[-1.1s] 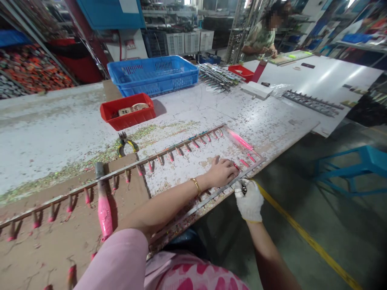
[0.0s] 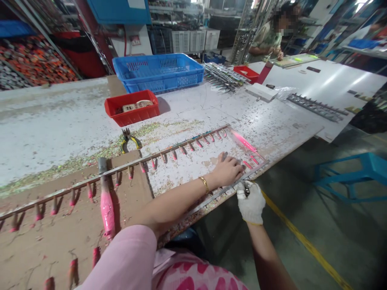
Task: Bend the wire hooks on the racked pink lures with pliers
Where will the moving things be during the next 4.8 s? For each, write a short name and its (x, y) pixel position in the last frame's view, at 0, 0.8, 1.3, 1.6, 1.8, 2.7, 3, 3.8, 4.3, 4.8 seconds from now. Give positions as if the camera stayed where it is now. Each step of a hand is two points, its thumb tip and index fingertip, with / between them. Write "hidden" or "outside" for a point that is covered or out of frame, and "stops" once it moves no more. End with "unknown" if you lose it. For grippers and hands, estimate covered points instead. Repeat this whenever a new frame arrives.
small dark metal pliers: (246, 189) (247, 191) (252, 190) (252, 194) (250, 187) (255, 190) (255, 187) (259, 186) (258, 182) (263, 187)
left hand: (243, 174)/(240, 173) (235, 177)/(235, 175) (236, 177)/(236, 176) (236, 176)/(237, 176) (235, 177)/(237, 176) (235, 175)/(236, 173) (238, 169)/(238, 169) (236, 171)/(241, 169) (235, 171)/(241, 169) (230, 167)/(237, 165)
right hand: (241, 183)/(242, 184) (243, 187)/(242, 182) (247, 187)/(244, 181) (249, 189)/(245, 181) (248, 189)/(244, 181) (253, 188)/(248, 179) (256, 185)/(252, 177) (256, 184)/(251, 176) (257, 183)/(252, 174) (260, 186)/(256, 177)

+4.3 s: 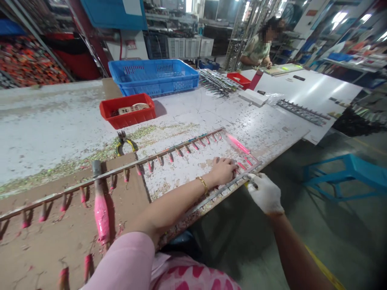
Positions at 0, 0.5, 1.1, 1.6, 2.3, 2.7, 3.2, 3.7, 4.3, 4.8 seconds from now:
small dark metal pliers: (253, 183) (257, 188) (246, 209) (235, 213) (230, 204) stops
left hand: (231, 173)/(236, 171) (226, 169)/(233, 167) (211, 178)/(210, 180) (210, 185)/(213, 182) (219, 190)/(219, 192) (222, 190)/(220, 189) stops
right hand: (251, 184)/(246, 175) (255, 187)/(251, 179) (239, 203)/(236, 197) (229, 206)/(226, 200) (223, 198)/(225, 197) stops

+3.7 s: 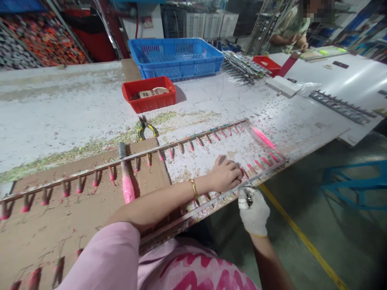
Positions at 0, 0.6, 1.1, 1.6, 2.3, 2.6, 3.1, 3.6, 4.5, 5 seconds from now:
small dark metal pliers: (249, 197) (248, 197) (248, 197) (248, 196) (248, 197) (247, 197) (248, 196) (247, 197) (250, 200) (241, 209)
left hand: (240, 180)/(238, 179) (241, 182)/(240, 179) (242, 181)/(239, 178) (243, 174)/(241, 172) (244, 176)/(242, 173) (242, 180)/(240, 179) (241, 177)/(240, 175) (242, 171)/(240, 169) (222, 170)/(222, 171) (231, 187)/(231, 190)
right hand: (241, 190)/(243, 190) (241, 190)/(243, 190) (241, 190)/(243, 191) (241, 190)/(243, 190) (241, 190)/(243, 190) (241, 190)/(243, 191) (241, 190)/(243, 190) (241, 190)/(242, 191) (242, 193)/(244, 191) (233, 201)/(235, 198)

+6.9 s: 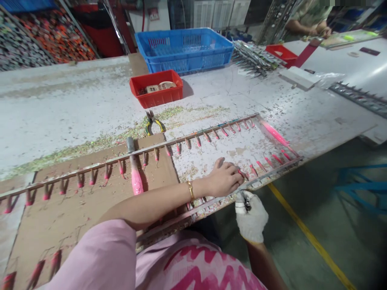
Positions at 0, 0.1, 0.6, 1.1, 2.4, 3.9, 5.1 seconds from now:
small dark metal pliers: (247, 203) (247, 202) (248, 204) (247, 203) (251, 203) (242, 215) (239, 215)
left hand: (240, 183)/(238, 183) (242, 183)/(239, 182) (241, 182)/(239, 181) (236, 174)/(232, 171) (238, 181)/(234, 177) (221, 180)/(220, 177) (220, 180)/(227, 181)
right hand: (239, 195)/(240, 194) (239, 195)/(240, 194) (239, 195)/(240, 194) (239, 195)/(240, 194) (247, 197)/(243, 190) (236, 207)/(233, 200) (240, 205)/(233, 196)

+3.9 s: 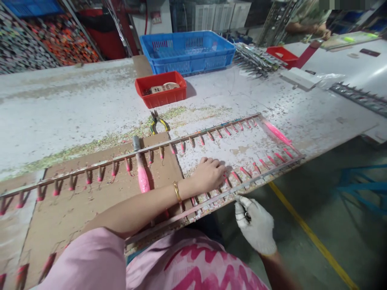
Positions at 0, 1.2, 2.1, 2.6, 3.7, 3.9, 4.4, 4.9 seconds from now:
small dark metal pliers: (246, 213) (243, 212) (248, 205) (237, 226) (226, 229) (234, 219) (233, 217) (224, 232)
left hand: (225, 178)/(223, 175) (224, 179)/(230, 179) (222, 179)/(231, 179) (208, 178)/(206, 177) (207, 187)/(209, 193) (207, 188)/(208, 193) (205, 187)/(209, 191) (197, 196)/(197, 198)
right hand: (240, 204)/(237, 197) (244, 203)/(236, 194) (246, 202)/(238, 193) (234, 217)/(225, 208) (228, 217)/(217, 207) (228, 215)/(220, 205) (229, 215)/(220, 205) (220, 226)/(208, 217)

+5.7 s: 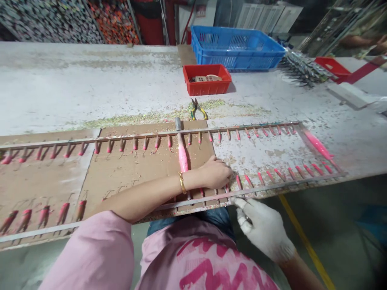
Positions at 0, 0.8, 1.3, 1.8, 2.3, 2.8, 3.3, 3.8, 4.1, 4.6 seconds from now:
small dark metal pliers: (247, 217) (251, 216) (223, 208) (197, 201) (173, 194) stops
left hand: (226, 179)/(223, 181) (224, 179)/(225, 184) (184, 152)/(180, 154) (137, 166)/(140, 168) (146, 233)/(158, 222) (158, 228)/(170, 219) (166, 234)/(170, 219) (170, 225)/(169, 217) (174, 229)/(175, 220) (171, 230)/(171, 219)

